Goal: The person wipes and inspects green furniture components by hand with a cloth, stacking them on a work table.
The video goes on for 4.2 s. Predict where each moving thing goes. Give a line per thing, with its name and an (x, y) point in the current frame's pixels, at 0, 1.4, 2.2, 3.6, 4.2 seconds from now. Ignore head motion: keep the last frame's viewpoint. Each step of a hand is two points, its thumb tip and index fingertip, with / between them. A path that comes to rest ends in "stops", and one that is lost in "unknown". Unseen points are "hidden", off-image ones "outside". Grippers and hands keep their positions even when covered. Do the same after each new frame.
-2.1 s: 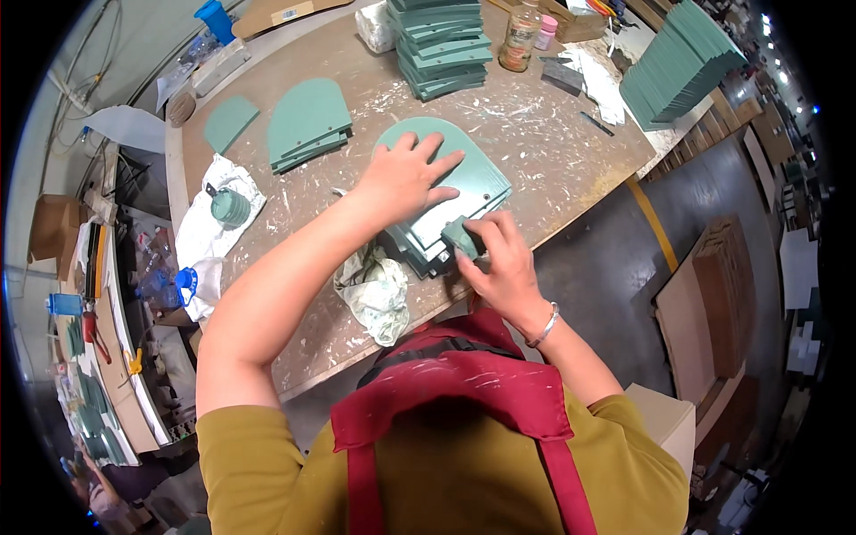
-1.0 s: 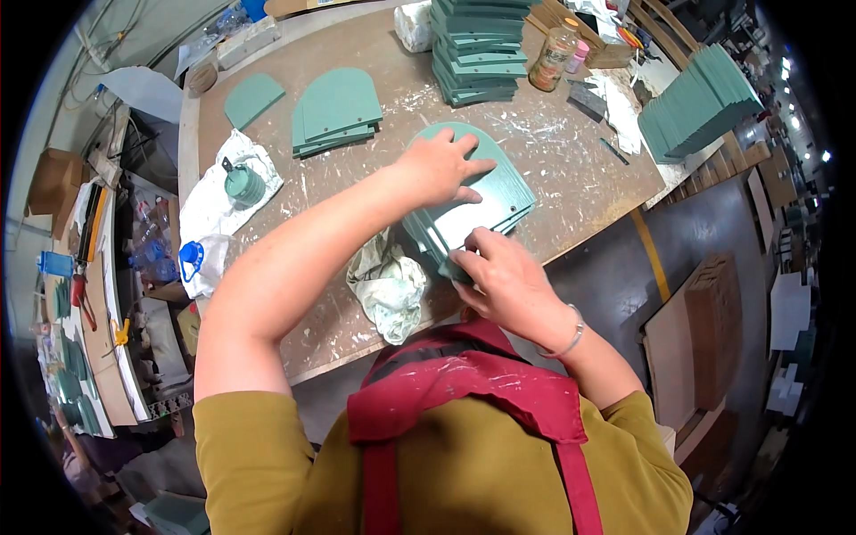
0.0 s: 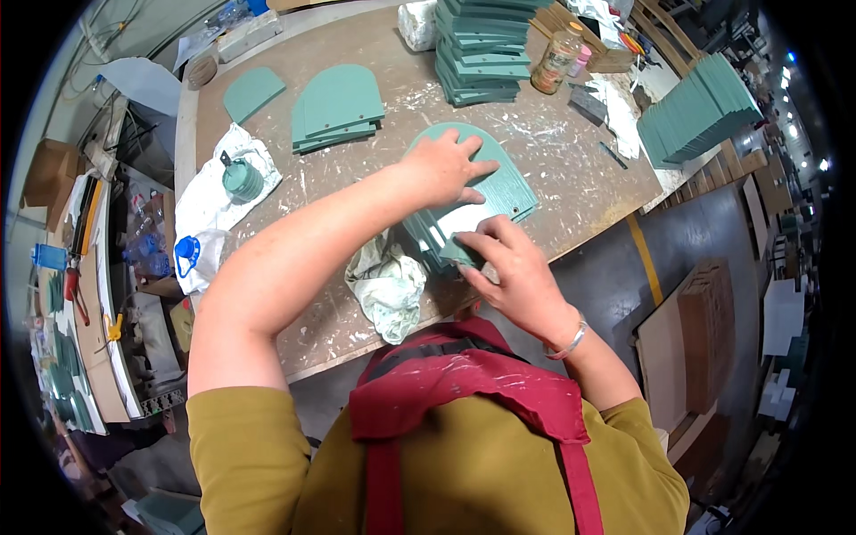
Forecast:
small green sanding pad: (460, 251) (542, 199) (502, 125) (470, 213) (456, 228)
crumpled green-stained cloth: (387, 284) (387, 284) (387, 284) (383, 173) (482, 119)
left hand: (475, 203)/(493, 167) (463, 204)/(483, 166) (429, 260)/(398, 228) (380, 172)/(354, 161) (468, 119)/(457, 108)
right hand: (468, 270)/(465, 241) (552, 215)/(549, 189) (511, 128)/(486, 114) (482, 224)/(463, 205) (465, 242)/(441, 216)

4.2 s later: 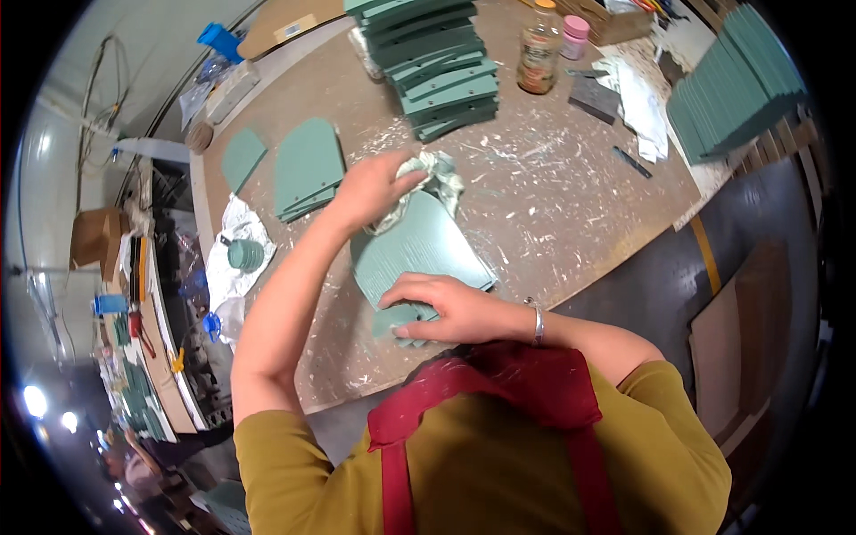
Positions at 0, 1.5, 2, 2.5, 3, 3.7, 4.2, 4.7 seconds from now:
small green sanding pad: (397, 320) (465, 190) (500, 167) (491, 174) (497, 178) (490, 167) (477, 183) (342, 228)
crumpled green-stained cloth: (425, 182) (321, 327) stops
green arched panel: (417, 257) (410, 254) (336, 273) (319, 252) (279, 181) (342, 205) (400, 253) (415, 254)
left hand: (422, 174)/(413, 158) (485, 296)/(466, 249) (273, 303)/(277, 273) (275, 282)/(277, 258) (242, 210)/(243, 191) (283, 227)/(294, 206) (347, 265)/(302, 250) (460, 297)/(431, 247)
right hand: (403, 336)/(383, 308) (484, 187)/(465, 173) (516, 166)/(499, 155) (507, 170)/(493, 161) (512, 175)/(500, 165) (504, 166)/(492, 158) (493, 177)/(477, 162) (352, 225)/(339, 217)

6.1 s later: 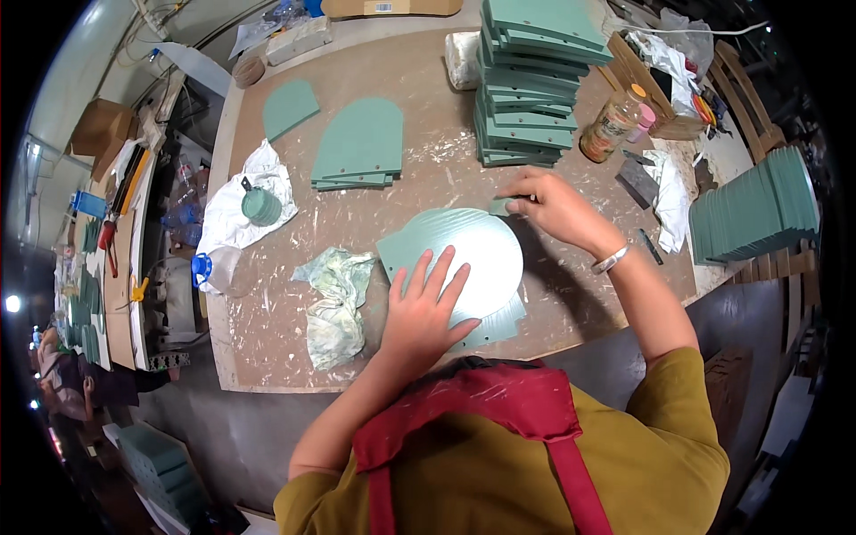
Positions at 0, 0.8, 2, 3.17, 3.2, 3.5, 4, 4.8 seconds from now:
small green sanding pad: (502, 206) (510, 222) (550, 267) (484, 369) (479, 377) (519, 367) (528, 346) (390, 355)
green arched panel: (451, 265) (449, 267) (464, 285) (464, 280) (464, 280) (466, 281) (467, 271) (475, 274)
left hand: (470, 322)/(463, 268) (462, 289)/(472, 246) (486, 304)/(493, 258) (492, 292)/(497, 250) (492, 292)/(497, 250) (477, 298)/(510, 269) (483, 283)/(494, 238) (494, 285)/(501, 231)
right hand: (507, 207)/(501, 197) (519, 229)/(517, 214) (555, 279)/(555, 253) (493, 379)/(496, 360) (485, 392)/(487, 373) (516, 383)/(528, 359) (523, 357)/(543, 339) (388, 373)/(398, 357)

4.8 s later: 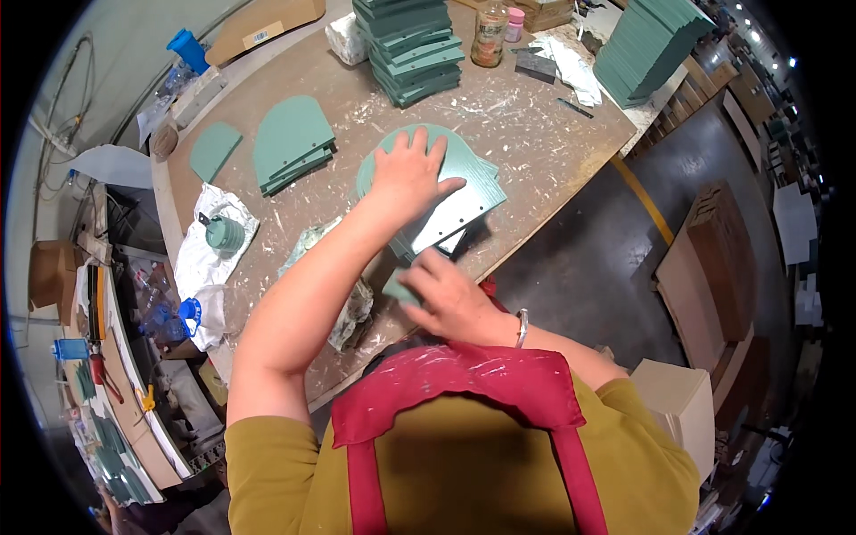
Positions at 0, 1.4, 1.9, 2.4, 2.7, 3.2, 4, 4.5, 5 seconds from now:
small green sanding pad: (400, 286) (531, 179) (496, 172) (500, 175) (490, 169) (485, 174) (458, 125) (373, 196) (371, 247)
green arched panel: (436, 186) (279, 131) (289, 135) (289, 131) (290, 129) (294, 128) (283, 137) stops
left hand: (457, 184)/(439, 140) (257, 149)/(256, 149) (282, 182)/(273, 184) (277, 180)/(259, 173) (319, 157)/(310, 120) (352, 143)/(340, 122) (486, 221)/(478, 182) (466, 222)/(469, 186) (464, 217)/(458, 182)
right hand: (408, 307)/(408, 282) (536, 196)/(540, 169) (501, 186)/(503, 159) (507, 189)/(510, 162) (497, 179)/(498, 153) (489, 181)/(491, 158) (477, 118)/(461, 111) (392, 185)/(370, 187) (405, 232)/(392, 248)

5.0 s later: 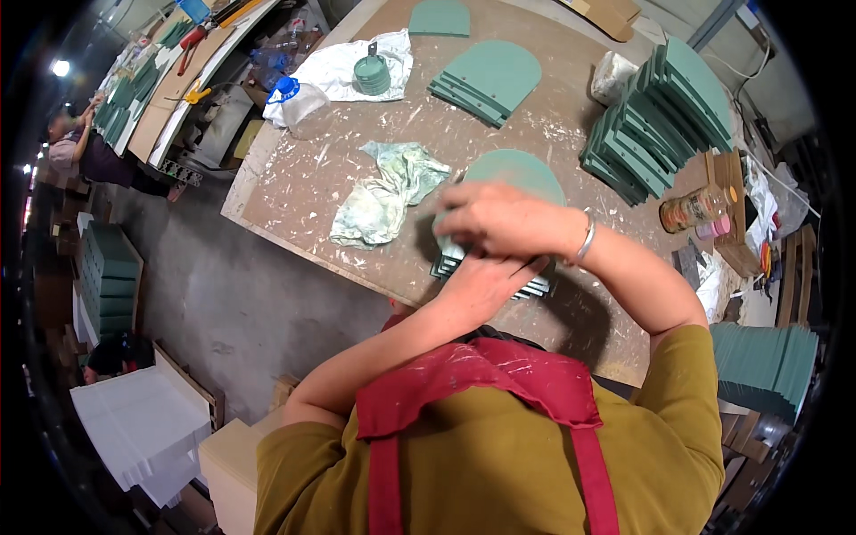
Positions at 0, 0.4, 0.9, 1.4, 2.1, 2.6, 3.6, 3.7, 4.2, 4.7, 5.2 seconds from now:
small green sanding pad: (439, 214) (457, 176) hidden hidden hidden (483, 151) (511, 151) (539, 160) (563, 206) (561, 238) (569, 215)
left hand: (514, 283)/(544, 259) (534, 277)/(552, 249) (545, 275)/(546, 226) (544, 273)/(555, 223) (543, 272)/(553, 224) (548, 273)/(558, 222) (528, 257)/(541, 217) (528, 257)/(542, 216) (525, 246)/(540, 209) (516, 224)/(527, 183) (515, 221)/(527, 181)
right hand: (469, 238)/(448, 234) (477, 173)/(458, 170) (464, 218)/(439, 223) (467, 187)/(455, 184) (479, 174)/(470, 170) (487, 155)/(470, 150) (524, 154)/(517, 147) (547, 161)/(544, 153) (573, 218)/(571, 204) (570, 249)/(570, 227) (578, 229)/(578, 204)

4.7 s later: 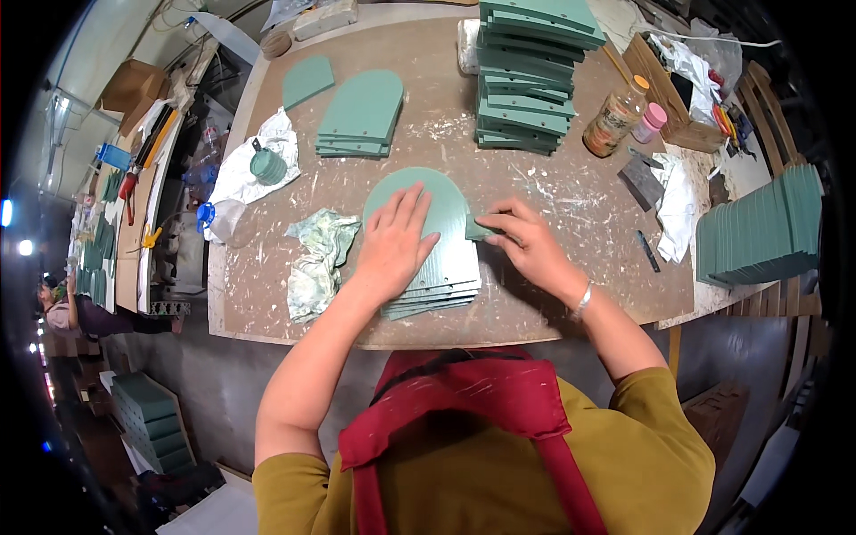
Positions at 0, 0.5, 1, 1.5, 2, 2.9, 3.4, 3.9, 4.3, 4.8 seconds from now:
small green sanding pad: (477, 229) (476, 203) (471, 196) (479, 252) (499, 240) (475, 208) (486, 207) (485, 205) (482, 203) (474, 226)
right hand: (492, 234)/(481, 214) (491, 212)/(480, 189) (482, 206)/(471, 184) (494, 265)/(482, 244) (510, 255)/(507, 223) (487, 218)/(471, 195) (495, 215)/(473, 193) (496, 215)/(476, 194) (495, 218)/(481, 196) (488, 237)/(475, 214)

